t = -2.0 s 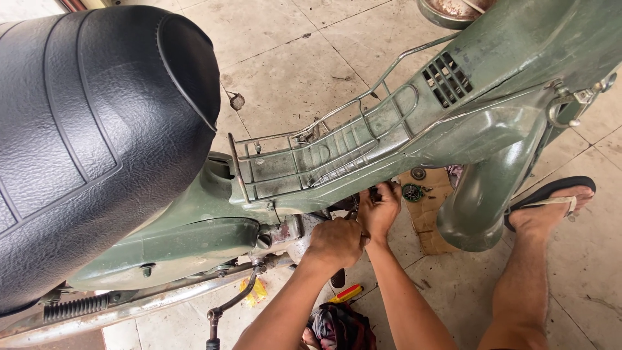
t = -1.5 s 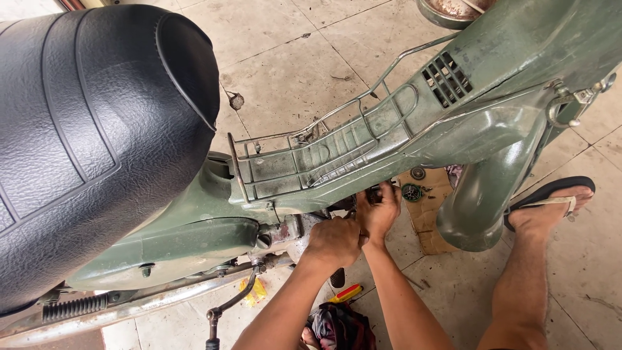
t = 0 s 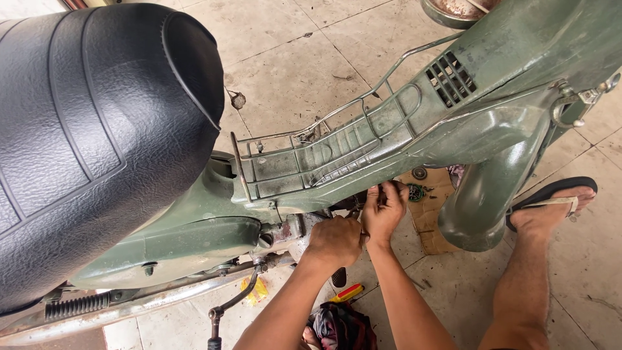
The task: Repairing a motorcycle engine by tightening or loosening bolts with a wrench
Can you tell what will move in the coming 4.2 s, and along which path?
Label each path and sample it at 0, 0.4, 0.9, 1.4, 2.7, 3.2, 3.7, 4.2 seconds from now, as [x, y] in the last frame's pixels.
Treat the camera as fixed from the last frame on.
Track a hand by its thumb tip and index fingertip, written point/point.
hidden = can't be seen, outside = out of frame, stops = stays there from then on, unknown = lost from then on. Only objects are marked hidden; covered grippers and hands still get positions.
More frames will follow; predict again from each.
thin L-shaped metal wrench: hidden [396, 266] [398, 267] [389, 270] [373, 211] [373, 209] [372, 217] [364, 221]
left hand: [360, 243]/[349, 240] [363, 237]/[347, 240] [359, 238]/[346, 241] [366, 244]/[354, 249] [370, 276]/[367, 281] [368, 272]/[367, 278] [369, 278]/[369, 281] [353, 265]/[349, 262]
right hand: [375, 185]/[375, 184] [391, 279]/[396, 279] [404, 280]/[408, 277] [395, 277]/[395, 273] [383, 212]/[378, 212] [384, 210]/[382, 211] [386, 227]/[387, 230] [365, 244]/[354, 237]

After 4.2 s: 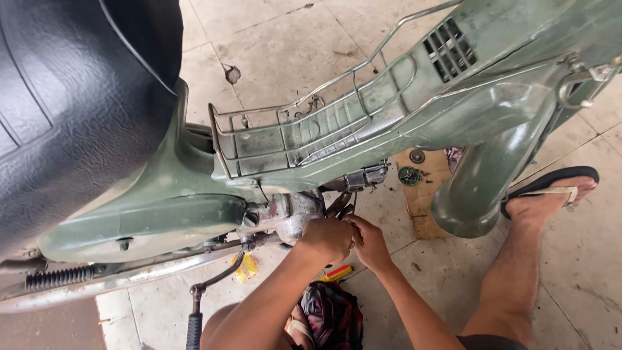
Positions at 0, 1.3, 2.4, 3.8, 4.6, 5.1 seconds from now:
left hand: [341, 248]/[338, 245] [357, 228]/[357, 226] [355, 215]/[351, 219] stops
right hand: [355, 228]/[343, 220] [361, 211]/[354, 207] [356, 227]/[348, 226] stops

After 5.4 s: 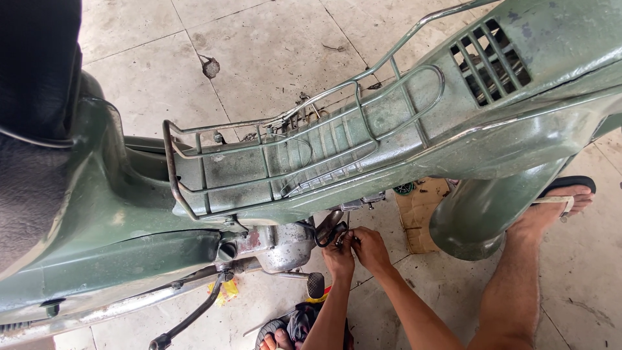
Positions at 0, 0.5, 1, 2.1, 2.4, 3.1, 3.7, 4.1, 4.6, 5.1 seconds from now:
thin L-shaped metal wrench: [349, 223] [350, 223] [349, 220] [350, 220] [347, 221] [358, 225] [361, 227] stops
metal socket wrench: hidden hidden [354, 278] [349, 289] [343, 257] [350, 325] [383, 309] [395, 314] [390, 315] [390, 315]
left hand: [350, 234]/[347, 230] [335, 234]/[336, 236] [328, 245]/[334, 245] [325, 251]/[332, 251] [347, 263]/[350, 262] [367, 273]/[366, 269] [407, 305]/[401, 305] [422, 314]/[414, 315] stops
right hand: [352, 238]/[345, 238] [343, 235]/[348, 232] [345, 235]/[345, 228] [340, 235]/[346, 224] [346, 233]/[347, 222] [346, 241]/[352, 230] [350, 238]/[352, 237] stops

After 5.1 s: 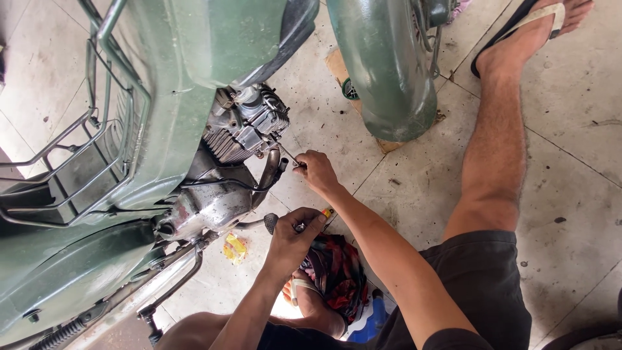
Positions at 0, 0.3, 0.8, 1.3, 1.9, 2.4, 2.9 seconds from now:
thin L-shaped metal wrench: [290, 156] [291, 156] [289, 155] [289, 157] [336, 180] [344, 194] [344, 194]
metal socket wrench: [299, 227] [299, 226] [296, 228] [296, 224] [304, 228] [298, 227] [331, 177]
left hand: [327, 218]/[327, 222] [326, 216]/[327, 220] [321, 217]/[322, 222] [318, 215]/[319, 219] [324, 220]/[323, 222] [287, 190]/[303, 202] [314, 184]/[325, 190]
right hand: [295, 169]/[296, 165] [296, 169]/[296, 164] [295, 170]/[298, 163] [296, 174]/[297, 169] [343, 193]/[342, 184] [306, 242]/[305, 242] [343, 173]/[343, 168]

